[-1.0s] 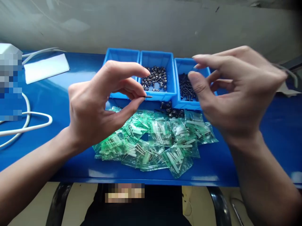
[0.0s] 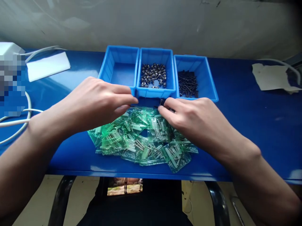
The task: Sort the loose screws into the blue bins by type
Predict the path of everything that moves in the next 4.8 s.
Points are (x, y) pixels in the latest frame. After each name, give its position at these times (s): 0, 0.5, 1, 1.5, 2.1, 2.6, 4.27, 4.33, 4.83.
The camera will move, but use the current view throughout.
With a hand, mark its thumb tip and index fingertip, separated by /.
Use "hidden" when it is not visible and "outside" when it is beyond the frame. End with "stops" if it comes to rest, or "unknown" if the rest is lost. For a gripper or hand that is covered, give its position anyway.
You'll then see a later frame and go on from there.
left hand: (130, 103)/(135, 106) (179, 68)/(184, 66) (139, 93)/(145, 90) (141, 93)/(144, 94) (138, 88)/(146, 87) (152, 101)/(173, 87) (161, 105)/(160, 111) (161, 106)/(160, 112) (158, 103)/(158, 112)
right hand: (174, 109)/(166, 113) (171, 107)/(162, 106) (165, 103)/(156, 106) (160, 110)/(155, 114) (178, 100)/(162, 101) (168, 108)/(164, 112) (200, 98)/(190, 96) (188, 113)/(179, 112) (188, 110)/(184, 120)

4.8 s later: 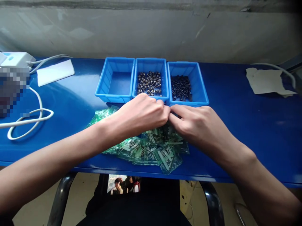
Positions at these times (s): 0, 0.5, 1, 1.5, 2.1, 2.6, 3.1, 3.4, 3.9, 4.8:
round-headed silver screw: hidden (146, 88) (142, 81) (155, 81) hidden hidden hidden hidden hidden hidden
left hand: (152, 106)/(153, 115) (147, 91)/(148, 88) (138, 83)/(141, 82) (154, 80)/(155, 81) (150, 80)/(156, 82) (130, 91)/(137, 89) (135, 97)/(141, 92) (135, 100)/(140, 95) (136, 99)/(139, 95) (146, 98)/(153, 92)
right hand: (179, 113)/(176, 122) (170, 108)/(163, 109) (166, 86)/(166, 86) (197, 70)/(196, 63) (176, 114)/(166, 117) (165, 96)/(159, 93) (163, 115)/(159, 119) (165, 102)/(156, 98) (158, 124)/(151, 124) (159, 111)/(156, 109)

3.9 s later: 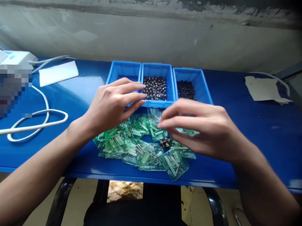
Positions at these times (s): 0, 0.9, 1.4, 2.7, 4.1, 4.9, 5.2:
round-headed silver screw: hidden (167, 115) (147, 102) hidden hidden hidden hidden
round-headed silver screw: hidden (167, 141) (167, 141) (167, 141) hidden (172, 84) hidden
left hand: (144, 103)/(145, 99) (158, 103)/(164, 96) (152, 106)/(160, 95) (165, 99)/(158, 79) (141, 101)/(149, 94) (143, 101)/(146, 95) (143, 101)/(146, 94)
right hand: (167, 129)/(159, 129) (169, 116)/(167, 114) (180, 86)/(178, 73) (164, 106)/(157, 100) (167, 127)/(166, 128) (172, 88)/(175, 83) (172, 96)/(163, 87)

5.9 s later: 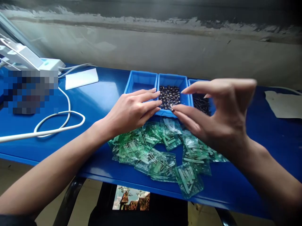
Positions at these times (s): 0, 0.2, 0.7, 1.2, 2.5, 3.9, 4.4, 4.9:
left hand: (158, 110)/(161, 104) (158, 109)/(162, 104) (157, 109)/(159, 106) (158, 110)/(162, 105) (155, 109)/(155, 102) (156, 115)/(162, 108) stops
right hand: (178, 110)/(175, 104) (176, 110)/(174, 93) (168, 114)/(157, 104) (177, 118)/(177, 118) (187, 117)/(177, 103) (219, 120)/(216, 113) (206, 137)/(202, 129) (201, 132)/(197, 129)

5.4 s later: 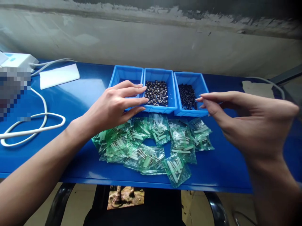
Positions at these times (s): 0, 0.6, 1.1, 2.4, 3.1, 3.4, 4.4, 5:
left hand: (144, 108)/(148, 102) (143, 108)/(149, 102) (143, 109)/(150, 102) (143, 109)/(149, 101) (144, 109)/(149, 101) (143, 109)/(148, 102) (182, 171)/(189, 154) (136, 154)/(141, 137)
right hand: (208, 97)/(203, 93) (181, 89)/(180, 88) (191, 124)/(188, 131) (185, 129)/(178, 124) (167, 95)/(163, 97) (170, 85)/(165, 85) (190, 154)/(192, 130) (199, 138)/(203, 124)

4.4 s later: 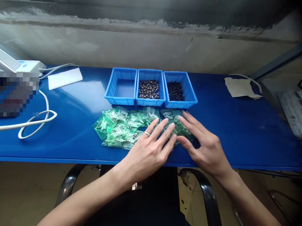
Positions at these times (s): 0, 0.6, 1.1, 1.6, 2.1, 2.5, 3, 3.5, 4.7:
small green hardware packet: hidden (171, 118) (127, 82) hidden hidden hidden hidden hidden hidden
small green hardware packet: hidden hidden (113, 118) (126, 85) hidden hidden hidden hidden hidden
small green hardware packet: hidden hidden hidden (117, 132) (128, 79) hidden hidden hidden hidden
left hand: (171, 151)/(176, 137) (133, 138)/(136, 122) (103, 133)/(115, 124) (124, 75)/(129, 72) (115, 128)/(117, 116) (116, 122)/(121, 112) (105, 119)/(120, 116) (112, 122)/(123, 117) (102, 130)/(108, 124)
right hand: (177, 137)/(178, 117) (180, 120)/(177, 105) (133, 75)/(127, 71) (126, 141)/(120, 135) (136, 73)/(130, 74) (126, 92)/(131, 94) (123, 95)/(120, 97) (146, 106)/(137, 101) (134, 86)/(128, 75)

